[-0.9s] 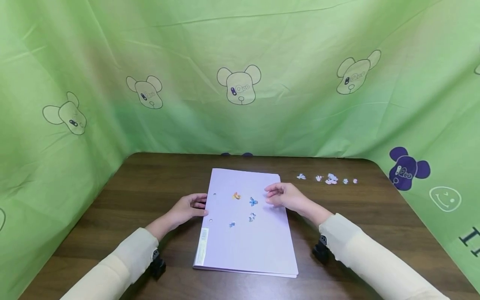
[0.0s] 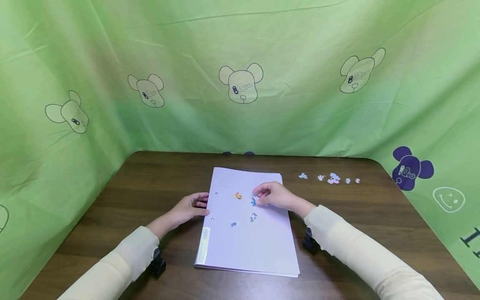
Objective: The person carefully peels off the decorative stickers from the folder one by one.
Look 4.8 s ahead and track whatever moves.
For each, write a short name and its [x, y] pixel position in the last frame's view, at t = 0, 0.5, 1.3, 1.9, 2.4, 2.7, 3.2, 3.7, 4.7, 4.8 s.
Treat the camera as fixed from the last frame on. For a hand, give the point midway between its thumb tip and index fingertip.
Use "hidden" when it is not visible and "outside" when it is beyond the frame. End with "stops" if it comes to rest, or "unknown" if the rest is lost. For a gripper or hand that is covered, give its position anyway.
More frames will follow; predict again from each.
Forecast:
large blue cartoon sticker: [254, 202] [255, 201] [255, 202] [255, 202] [255, 203] [254, 203] [257, 199] [264, 198] [299, 190] [299, 190]
right hand: [267, 198] [266, 201] [266, 202] [266, 203] [268, 204] [268, 203] [269, 197] [280, 199] [315, 191] [315, 191]

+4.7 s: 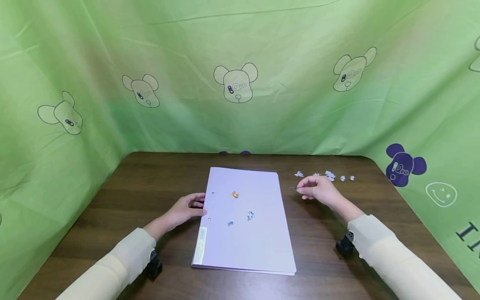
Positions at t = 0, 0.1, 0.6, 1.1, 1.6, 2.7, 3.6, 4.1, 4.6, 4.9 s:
right hand: [310, 189] [311, 189] [311, 189] [311, 188] [312, 187] [314, 186] [299, 187] [278, 201] [267, 213] [265, 215]

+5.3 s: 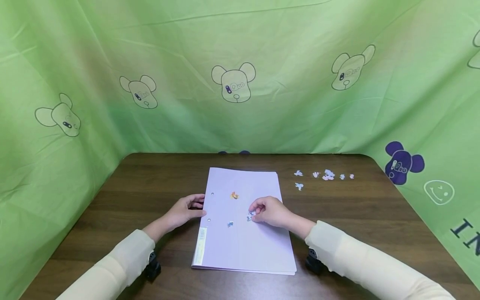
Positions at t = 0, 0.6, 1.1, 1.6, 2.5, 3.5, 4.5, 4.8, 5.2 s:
white and blue cartoon sticker: [251, 216] [250, 216] [250, 217] [249, 213] [264, 210] [309, 189] [314, 187] stops
right hand: [264, 216] [264, 217] [266, 217] [265, 215] [278, 207] [323, 188] [328, 187] stops

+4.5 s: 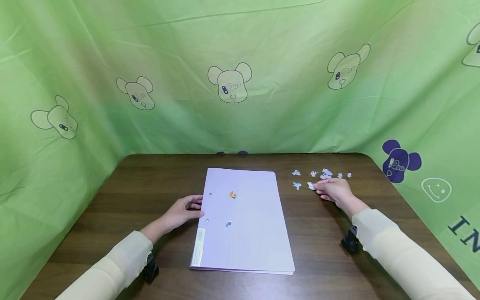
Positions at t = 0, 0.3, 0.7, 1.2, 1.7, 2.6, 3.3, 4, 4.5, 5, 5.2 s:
right hand: [326, 186] [325, 187] [324, 186] [325, 185] [321, 183] [268, 198] [243, 218] [243, 225] stops

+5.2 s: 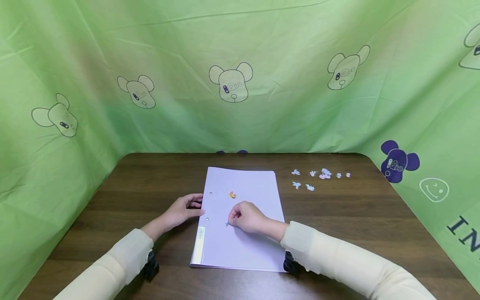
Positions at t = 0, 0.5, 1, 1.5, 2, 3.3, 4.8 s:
small blue cartoon sticker: [228, 223] [229, 223] [231, 219] [239, 214] [252, 212] [286, 193] [326, 187]
right hand: [243, 222] [244, 221] [247, 218] [255, 215] [265, 209] [303, 195] [339, 188]

